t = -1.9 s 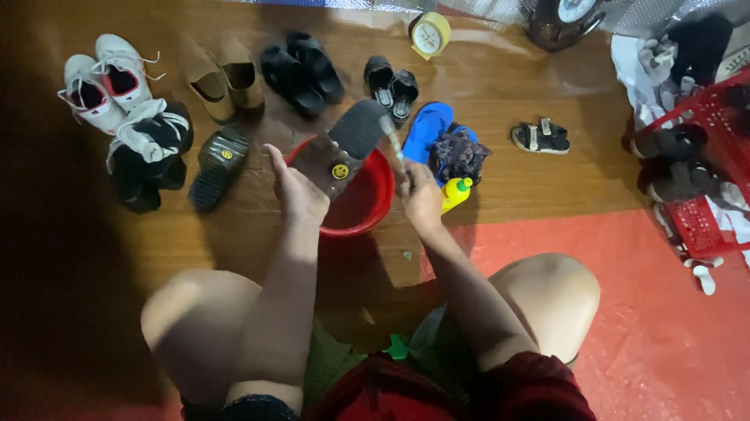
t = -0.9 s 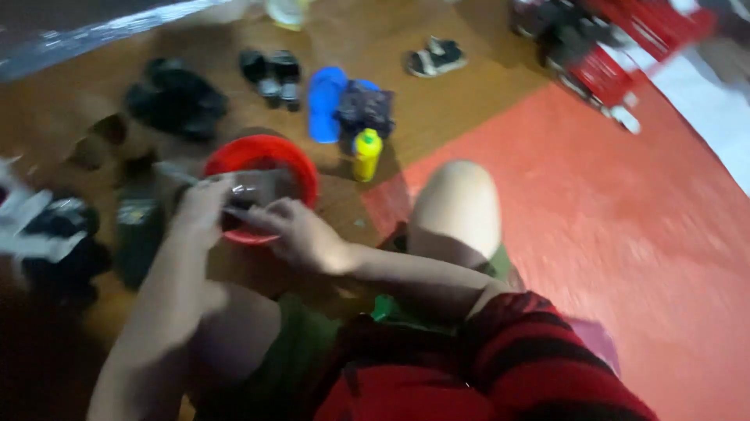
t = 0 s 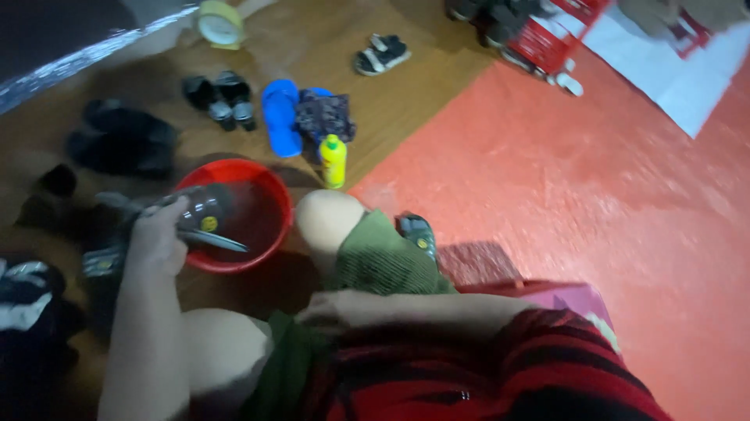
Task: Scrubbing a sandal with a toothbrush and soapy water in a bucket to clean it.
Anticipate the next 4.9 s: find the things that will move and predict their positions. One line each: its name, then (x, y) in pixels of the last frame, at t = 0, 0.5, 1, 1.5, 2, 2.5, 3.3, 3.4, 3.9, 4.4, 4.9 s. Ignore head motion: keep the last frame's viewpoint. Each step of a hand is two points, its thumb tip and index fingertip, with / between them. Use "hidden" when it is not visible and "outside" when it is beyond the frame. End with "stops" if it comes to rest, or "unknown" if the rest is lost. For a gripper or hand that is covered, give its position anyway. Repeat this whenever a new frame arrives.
brown slide sandal with yellow logo: (199, 208) (176, 199) (205, 195) (199, 209) (208, 202) (215, 200) (200, 202) (197, 201) (185, 207) (183, 210) (190, 200)
white and green toothbrush: (187, 232) (181, 225) (143, 220) (214, 264) (219, 257) (224, 250) (115, 224) (119, 222) (113, 220) (127, 227) (139, 231)
left hand: (186, 197)/(182, 196) (199, 209)/(189, 214) (138, 189)/(145, 191) (207, 253)/(208, 245) (215, 252)/(216, 257) (217, 260)/(222, 265) (111, 251)/(116, 239) (114, 253)/(119, 239) (108, 249)/(96, 231) (114, 252)/(108, 240) (125, 257)/(121, 242)
right hand: (318, 326)/(298, 316) (189, 195)/(203, 196) (209, 167)/(191, 175) (221, 173)/(189, 178) (232, 164)/(193, 172) (232, 160)/(200, 167) (218, 157)/(177, 174) (215, 156)/(178, 176) (203, 159)/(175, 186) (198, 160)/(170, 187) (210, 153)/(183, 177)

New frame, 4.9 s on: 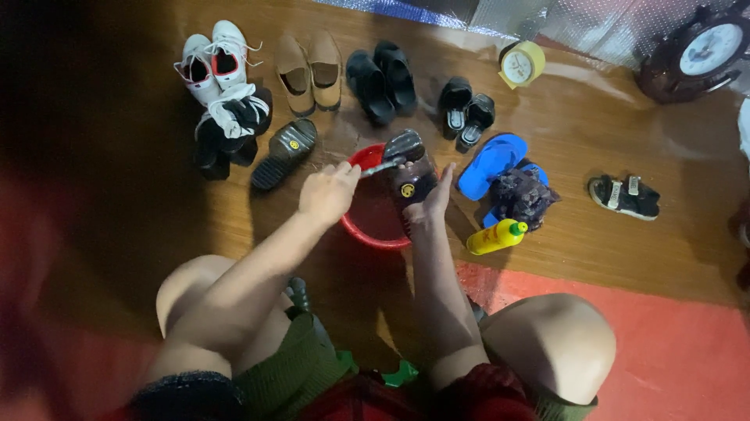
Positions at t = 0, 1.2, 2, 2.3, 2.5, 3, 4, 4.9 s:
brown slide sandal with yellow logo: (411, 179) (407, 176) (410, 174) (405, 180) (406, 178) (415, 163) (397, 168) (409, 165)
white and green toothbrush: (370, 172) (376, 149) (378, 151) (381, 147) (377, 146) (376, 156) (376, 155) (371, 147)
left hand: (348, 180)/(355, 168) (363, 168)/(365, 155) (364, 171)/(365, 156) (365, 169)/(365, 153) (364, 166)/(363, 153) (356, 170)/(359, 160) (355, 170)/(360, 157) (344, 163)/(350, 151)
right hand: (457, 164)/(423, 162) (452, 161)/(415, 168) (456, 158)/(421, 162) (453, 150)/(410, 162) (458, 150)/(417, 159) (462, 154)/(426, 153) (448, 150)/(418, 162) (457, 159)/(424, 155)

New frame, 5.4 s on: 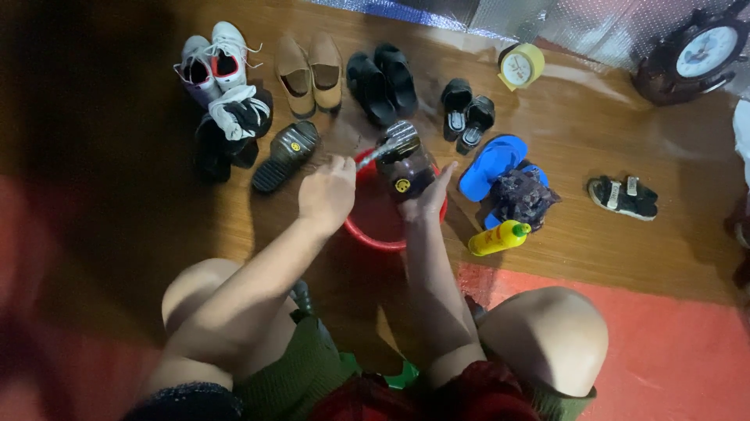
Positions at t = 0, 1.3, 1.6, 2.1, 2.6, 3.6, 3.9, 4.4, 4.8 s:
white and green toothbrush: (369, 158) (367, 151) (387, 178) (394, 191) (366, 148) (383, 159) (400, 183) (385, 165) (383, 166)
left hand: (344, 170)/(346, 162) (347, 168)/(350, 161) (363, 185)/(366, 184) (368, 199)/(369, 200) (341, 166)/(345, 154) (359, 184)/(366, 162) (369, 198)/(380, 183) (358, 185)/(368, 168) (358, 185)/(367, 170)
right hand: (455, 162)/(422, 158) (372, 176)/(380, 159) (363, 192)/(375, 170) (366, 197)/(379, 171) (353, 194)/(378, 147) (473, 169)/(414, 135) (476, 169)/(416, 133) (482, 168)/(424, 133) (484, 168)/(423, 132)

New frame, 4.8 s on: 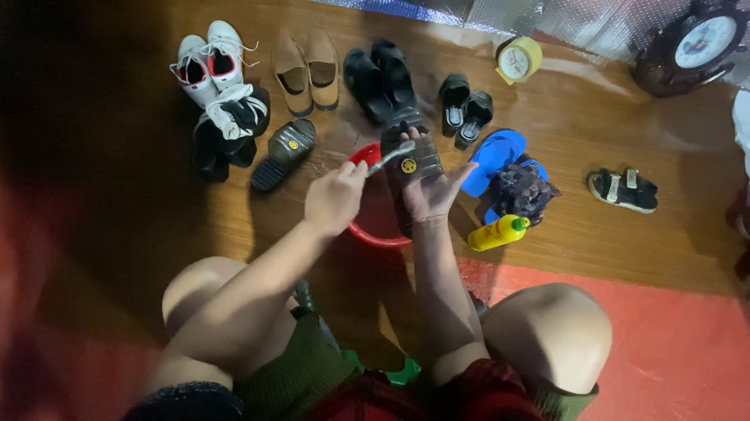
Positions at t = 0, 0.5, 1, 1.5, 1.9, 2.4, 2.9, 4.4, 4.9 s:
white and green toothbrush: (380, 164) (387, 171) (390, 172) (390, 173) (399, 195) (383, 158) (384, 168) (381, 185) (384, 179)
left hand: (355, 184)/(364, 168) (366, 188)/(369, 181) (371, 192)/(373, 178) (378, 197)/(376, 180) (388, 224)/(386, 209) (377, 190)/(372, 175) (380, 202)/(377, 188) (381, 221)/(374, 201) (380, 217)/(375, 197)
right hand: (481, 164)/(420, 129) (482, 166)/(431, 132) (484, 166)/(433, 131) (488, 168)/(440, 131) (482, 166)/(438, 132) (468, 161)/(425, 130) (480, 155)/(441, 127) (468, 156)/(437, 130) (460, 154)/(421, 132)

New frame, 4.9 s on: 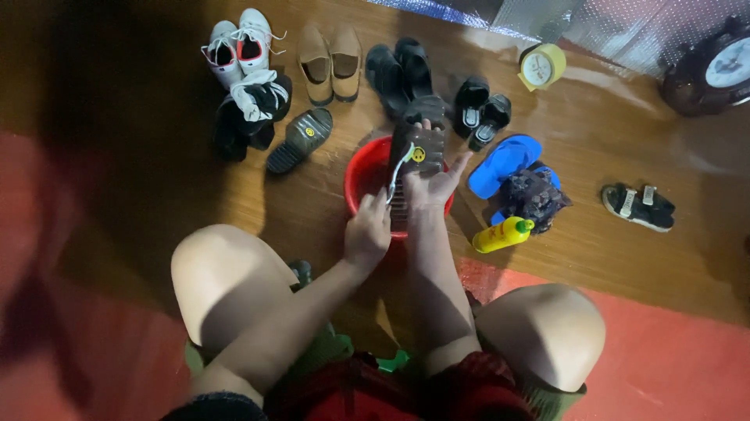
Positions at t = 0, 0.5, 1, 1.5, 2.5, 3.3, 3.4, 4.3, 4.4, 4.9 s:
brown slide sandal with yellow logo: (417, 157) (384, 165) (384, 158) (397, 144) (391, 128) (378, 135) (375, 136) (384, 141) (384, 141) (376, 137)
white and green toothbrush: (396, 172) (380, 156) (391, 175) (402, 161) (405, 170) (407, 199) (416, 185) (419, 165) (436, 156) (412, 162)
left hand: (388, 208)/(386, 189) (372, 190)/(368, 180) (376, 154)/(364, 147) (374, 153)/(373, 151) (375, 138)/(373, 139) (360, 129)/(367, 132) (357, 128)/(364, 130) (367, 129)/(368, 130) (369, 130)/(368, 133) (357, 125)/(361, 127)
right hand: (474, 152)/(436, 128) (404, 143)/(383, 143) (381, 170)/(380, 163) (393, 168)/(388, 163) (394, 160)/(392, 148) (402, 183)/(403, 176) (404, 185)/(408, 169) (423, 173)/(425, 165) (438, 167)/(441, 163) (419, 180)/(423, 172)

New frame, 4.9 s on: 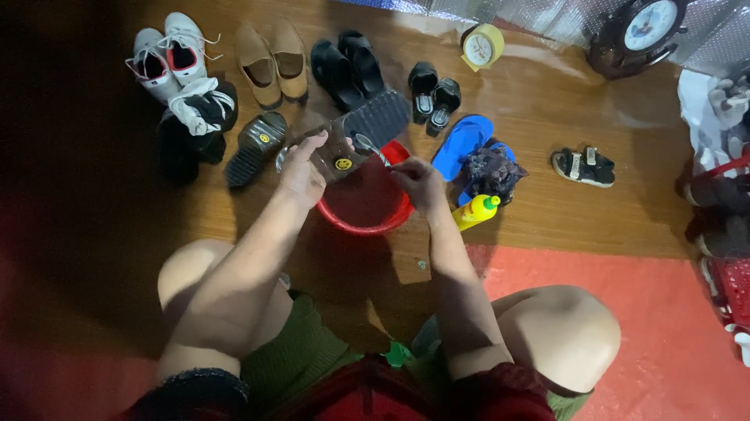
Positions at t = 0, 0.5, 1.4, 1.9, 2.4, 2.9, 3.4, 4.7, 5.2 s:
brown slide sandal with yellow logo: (347, 139) (346, 136) (350, 143) (338, 155) (346, 158) (359, 177) (363, 182) (361, 157) (366, 153)
white and green toothbrush: (383, 159) (411, 144) (413, 144) (381, 216) (382, 241) (475, 335) outside (420, 153) (419, 160)
left hand: (326, 129)/(330, 130) (316, 128)/(324, 130) (324, 129)/(334, 133) (332, 127)/(341, 131) (343, 130)/(348, 131) (346, 158)/(360, 159) (361, 161)/(371, 164) (332, 136)/(341, 136) (335, 129)/(347, 132)
right hand: (393, 175)/(395, 168) (415, 163)/(417, 160) (416, 159)/(417, 160) (359, 220)/(327, 213) (361, 283)/(343, 251) (453, 345)/(413, 341) outside (421, 174)/(418, 160) (423, 172)/(421, 169)

